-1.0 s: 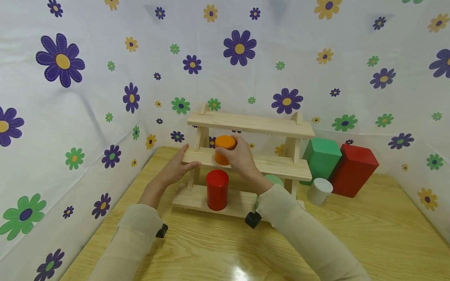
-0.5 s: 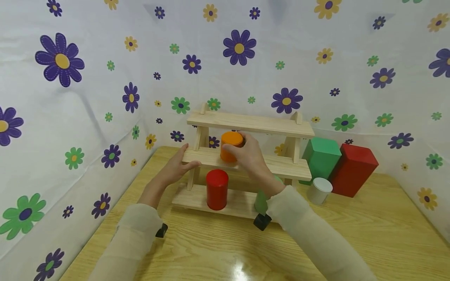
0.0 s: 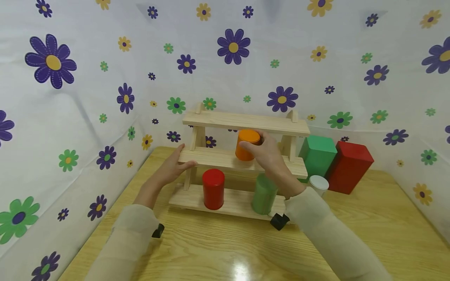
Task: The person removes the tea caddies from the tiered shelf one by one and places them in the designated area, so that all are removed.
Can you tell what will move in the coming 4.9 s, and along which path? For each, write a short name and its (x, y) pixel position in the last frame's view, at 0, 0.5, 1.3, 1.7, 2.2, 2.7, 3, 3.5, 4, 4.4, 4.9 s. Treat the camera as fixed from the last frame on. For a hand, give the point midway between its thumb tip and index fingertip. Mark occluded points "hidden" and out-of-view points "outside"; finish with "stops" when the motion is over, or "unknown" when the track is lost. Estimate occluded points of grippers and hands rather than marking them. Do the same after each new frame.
orange cylindrical tea caddy: (247, 145) (269, 147) (301, 150) (318, 152) (334, 155) (356, 160) (368, 162) (377, 164) (374, 165) (365, 174) (356, 185)
right hand: (245, 137) (267, 139) (301, 140) (316, 141) (333, 146) (354, 151) (367, 153) (376, 154) (373, 156) (366, 165) (351, 177)

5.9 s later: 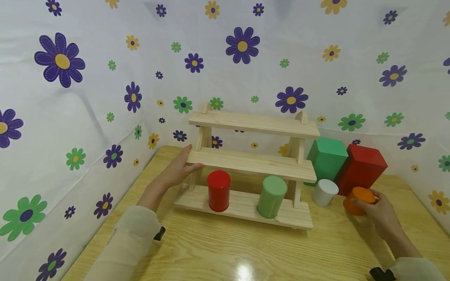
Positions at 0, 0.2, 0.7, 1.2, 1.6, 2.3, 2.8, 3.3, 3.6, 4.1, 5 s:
right hand: (356, 192) (356, 191) (367, 185) (375, 183) (383, 186) (374, 190) (346, 190) (319, 188) (303, 190) (281, 190) (267, 187)

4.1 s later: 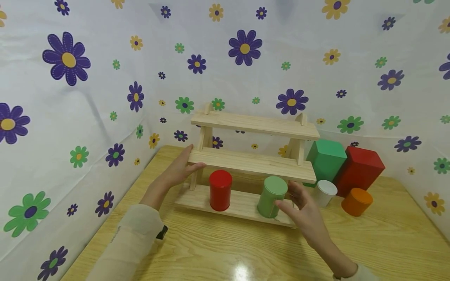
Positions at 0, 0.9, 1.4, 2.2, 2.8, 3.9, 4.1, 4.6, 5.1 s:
light green cylindrical tea caddy: (272, 197) (272, 196) (278, 197) (309, 198) (337, 199) (355, 201) (353, 202) (347, 206) (340, 211)
right hand: (281, 190) (268, 187) (274, 186) (307, 185) (334, 187) (352, 190) (351, 191) (346, 193) (340, 198)

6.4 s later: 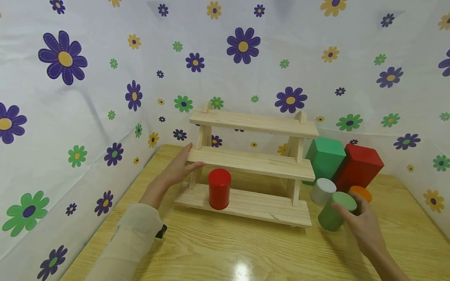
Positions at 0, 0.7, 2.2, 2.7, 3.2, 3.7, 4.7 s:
right hand: (339, 195) (352, 181) (315, 185) (291, 186) (267, 185) (241, 184) (218, 179)

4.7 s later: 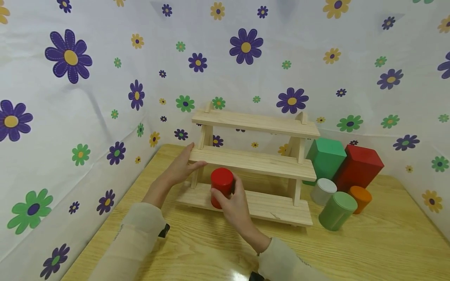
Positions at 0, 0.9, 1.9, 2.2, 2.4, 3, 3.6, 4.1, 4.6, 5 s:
red cylindrical tea caddy: (221, 188) (239, 188) (287, 192) (304, 192) (317, 192) (348, 191) (379, 193) (405, 197) (411, 196) (399, 199)
right hand: (220, 179) (237, 179) (285, 183) (303, 182) (316, 181) (346, 180) (376, 183) (404, 185) (411, 185) (398, 186)

